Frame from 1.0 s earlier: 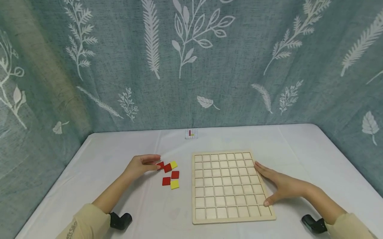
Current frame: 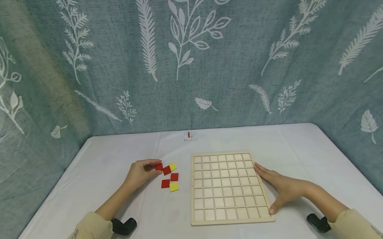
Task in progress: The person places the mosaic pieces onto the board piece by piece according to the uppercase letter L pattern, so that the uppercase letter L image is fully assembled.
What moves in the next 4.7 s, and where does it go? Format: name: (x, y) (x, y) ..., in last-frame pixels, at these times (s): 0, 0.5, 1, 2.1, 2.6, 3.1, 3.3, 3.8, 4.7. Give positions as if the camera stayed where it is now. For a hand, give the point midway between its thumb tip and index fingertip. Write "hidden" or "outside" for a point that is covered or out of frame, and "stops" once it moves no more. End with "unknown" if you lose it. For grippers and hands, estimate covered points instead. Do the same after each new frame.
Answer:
red square tile: (159, 167) (158, 165) (156, 162) (196, 161) (211, 161) (214, 164) stops
left hand: (155, 166) (155, 164) (152, 161) (191, 158) (207, 161) (209, 164) (212, 164) (214, 164) (211, 172)

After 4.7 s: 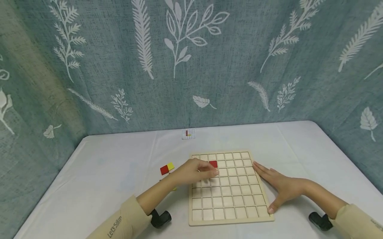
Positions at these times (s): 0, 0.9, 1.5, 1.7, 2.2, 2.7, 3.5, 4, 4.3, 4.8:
red square tile: (165, 170) (165, 170) (165, 170) (165, 170) (165, 170) (165, 170) (163, 169) (165, 165) (166, 165) (180, 167)
left hand: (209, 172) (178, 177) (156, 160) (156, 159) (155, 162) (160, 168) (160, 168) (161, 164) (161, 165) (175, 165)

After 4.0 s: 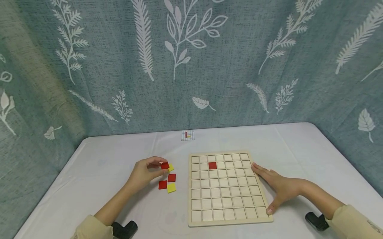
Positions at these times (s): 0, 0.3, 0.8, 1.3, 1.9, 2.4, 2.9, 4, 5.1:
red square tile: (165, 165) (165, 165) (180, 167) (202, 162) (210, 169) (214, 172) stops
left hand: (161, 165) (161, 165) (175, 166) (197, 161) (207, 168) (210, 172) (211, 172) (192, 168) (154, 177)

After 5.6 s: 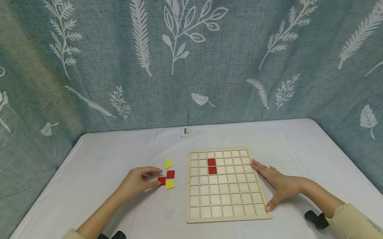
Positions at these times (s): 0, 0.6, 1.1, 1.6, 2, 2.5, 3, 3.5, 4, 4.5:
red square tile: (162, 181) (161, 180) (161, 180) (161, 180) (158, 175) (159, 173) (164, 168) (189, 165) (208, 169) (212, 177)
left hand: (155, 176) (157, 178) (156, 177) (156, 177) (154, 173) (154, 171) (160, 166) (184, 163) (203, 169) (208, 175)

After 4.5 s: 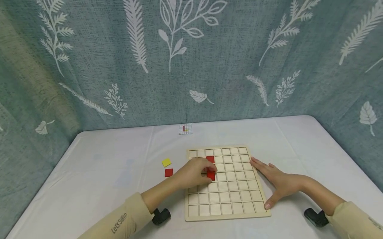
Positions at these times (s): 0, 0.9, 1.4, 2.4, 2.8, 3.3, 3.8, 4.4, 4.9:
left hand: (207, 175) (209, 177) (205, 177) (163, 171) (162, 173) (164, 172) (165, 173) (166, 169) (169, 171)

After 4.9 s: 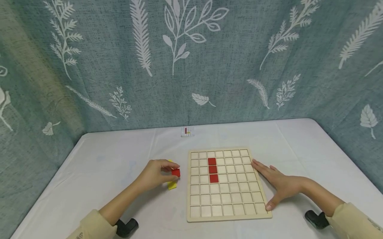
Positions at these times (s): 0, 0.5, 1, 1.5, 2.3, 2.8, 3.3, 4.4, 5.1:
red square tile: (176, 173) (195, 177) (212, 186) (215, 187) stops
left hand: (172, 172) (191, 176) (208, 185) (211, 186) (210, 188) (214, 189) (198, 186) (166, 179) (169, 182)

